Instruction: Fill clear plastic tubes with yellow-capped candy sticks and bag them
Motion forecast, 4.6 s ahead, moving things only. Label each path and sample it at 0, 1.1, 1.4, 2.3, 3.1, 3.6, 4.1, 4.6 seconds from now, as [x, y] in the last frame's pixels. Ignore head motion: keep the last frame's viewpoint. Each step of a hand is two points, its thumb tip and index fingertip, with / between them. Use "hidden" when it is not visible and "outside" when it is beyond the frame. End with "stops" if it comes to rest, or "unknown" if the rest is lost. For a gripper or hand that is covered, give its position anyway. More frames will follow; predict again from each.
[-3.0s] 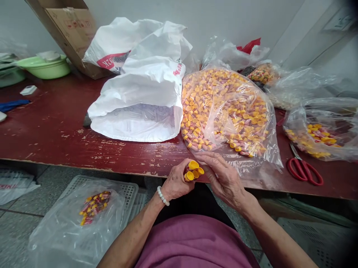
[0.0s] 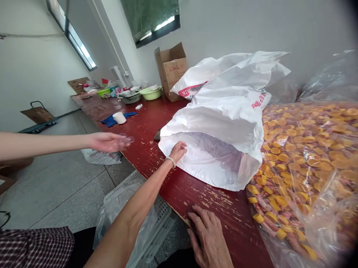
clear plastic tube: hidden hidden hidden hidden hidden [205, 184] [195, 182] [196, 192]
left hand: [186, 150]/[186, 147] [189, 140]/[191, 136] [195, 143]/[198, 135] [183, 159]/[186, 156] [195, 143]/[191, 140] [206, 188]/[209, 176] [205, 195]/[202, 177] [206, 208]/[203, 189]
right hand: [194, 228]/[188, 214] [196, 229]/[188, 215] [196, 228]/[189, 214] [202, 158]/[198, 152] [213, 186]/[210, 176] [208, 183]/[212, 178] [222, 173]/[222, 167] [209, 194]/[210, 183]

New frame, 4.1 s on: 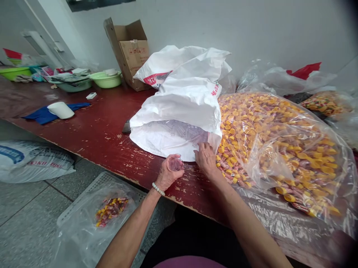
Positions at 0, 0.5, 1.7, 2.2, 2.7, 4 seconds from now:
clear plastic tube: [176, 164] [178, 170] [197, 189] [215, 205] [224, 209] [222, 204]
left hand: [185, 171]/[180, 158] [188, 181]/[184, 166] [212, 201]/[199, 181] [236, 225]/[219, 198] [244, 229]/[228, 203] [238, 222]/[224, 198]
right hand: [195, 151]/[195, 147] [189, 168]/[188, 160] [295, 201]/[289, 188] [258, 187]/[259, 180] unknown

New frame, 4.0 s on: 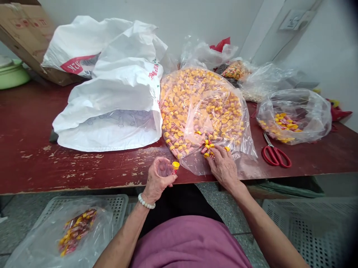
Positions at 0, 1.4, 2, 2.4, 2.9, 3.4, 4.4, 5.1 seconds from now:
clear plastic tube: [166, 168] [170, 169] [183, 173] [181, 174] [173, 171] [178, 171] [187, 174] [186, 173]
yellow-capped candy stick: [175, 167] [177, 167] [190, 177] [189, 175] [181, 172] [186, 172] hidden hidden
yellow-capped candy stick: hidden [223, 151] [192, 166] [184, 168] [174, 164] [180, 165] hidden hidden
yellow-capped candy stick: hidden hidden [223, 150] [223, 150] [230, 148] [234, 146] [187, 171] hidden
left hand: [178, 175]/[168, 163] [179, 175]/[172, 163] [186, 183]/[187, 170] [186, 181]/[183, 169] [182, 180]/[175, 166] [186, 180]/[182, 167] [187, 183]/[188, 171] [188, 182]/[189, 169]
right hand: [208, 157]/[207, 149] [225, 155]/[226, 155] [195, 168]/[190, 162] [208, 163]/[196, 158] [226, 153]/[221, 147] [234, 150]/[231, 138] [199, 172]/[191, 164] [199, 176]/[182, 163]

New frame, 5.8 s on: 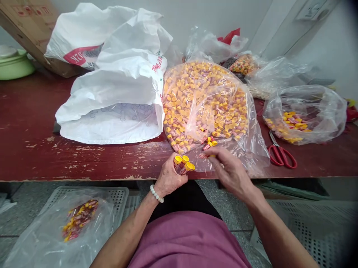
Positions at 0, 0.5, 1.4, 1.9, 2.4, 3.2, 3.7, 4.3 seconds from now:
clear plastic tube: [182, 166] [180, 167] [110, 202] hidden hidden hidden hidden hidden
yellow-capped candy stick: [205, 155] [182, 165] hidden hidden hidden hidden hidden hidden
left hand: [188, 175]/[185, 164] [188, 178]/[184, 167] [125, 206]/[125, 195] unknown
right hand: [211, 157]/[206, 153] [196, 171]/[181, 169] [121, 218]/[106, 191] [136, 178]/[132, 170] [138, 176]/[133, 170] [144, 172]/[135, 167] [139, 139]/[131, 130] [135, 121]/[130, 120]

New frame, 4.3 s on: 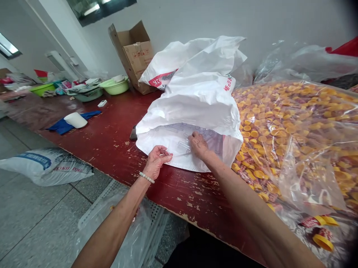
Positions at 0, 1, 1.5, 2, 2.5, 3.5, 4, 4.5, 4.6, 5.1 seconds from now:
clear plastic tube: hidden hidden [176, 162] [184, 169] [182, 173] [187, 174] [174, 174] [178, 177] [181, 181] [193, 192]
left hand: [172, 158]/[166, 150] [148, 178]/[147, 172] [175, 165]/[175, 160] [190, 174]/[185, 157] [186, 180]/[186, 168] [194, 183]/[188, 165] [187, 180]/[181, 167] [188, 186]/[183, 172] [192, 191]/[185, 175] [207, 198]/[196, 183]
right hand: [195, 144]/[189, 142] [181, 151]/[185, 145] [177, 164]/[181, 154] [188, 178]/[183, 161] [186, 172]/[186, 162] [194, 177]/[189, 164] [205, 151]/[199, 150] [194, 169]/[196, 162] [194, 181]/[195, 175] [219, 207]/[208, 196]

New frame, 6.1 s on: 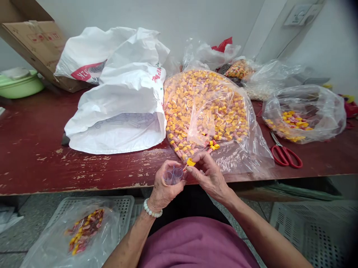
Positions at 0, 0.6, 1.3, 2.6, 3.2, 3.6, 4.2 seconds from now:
clear plastic tube: [173, 175] [164, 169] [175, 170] [182, 179] [174, 175] [176, 178] [183, 179]
yellow-capped candy stick: [189, 164] [174, 167] hidden hidden hidden hidden hidden
yellow-capped candy stick: hidden hidden [188, 167] [185, 173] [176, 170] [179, 172] hidden
yellow-capped candy stick: hidden hidden hidden hidden hidden [212, 145] [182, 173]
left hand: [187, 181]/[179, 167] [179, 175]/[170, 164] [181, 175]/[180, 165] [184, 183]/[186, 173] [182, 181]/[177, 171] [180, 182]/[179, 172] [184, 186]/[185, 178]
right hand: [189, 167]/[192, 164] [200, 158]/[198, 151] [199, 166]/[196, 166] [193, 173]/[181, 167] [206, 154]/[199, 152] [210, 147]/[210, 144] [195, 173]/[180, 173]

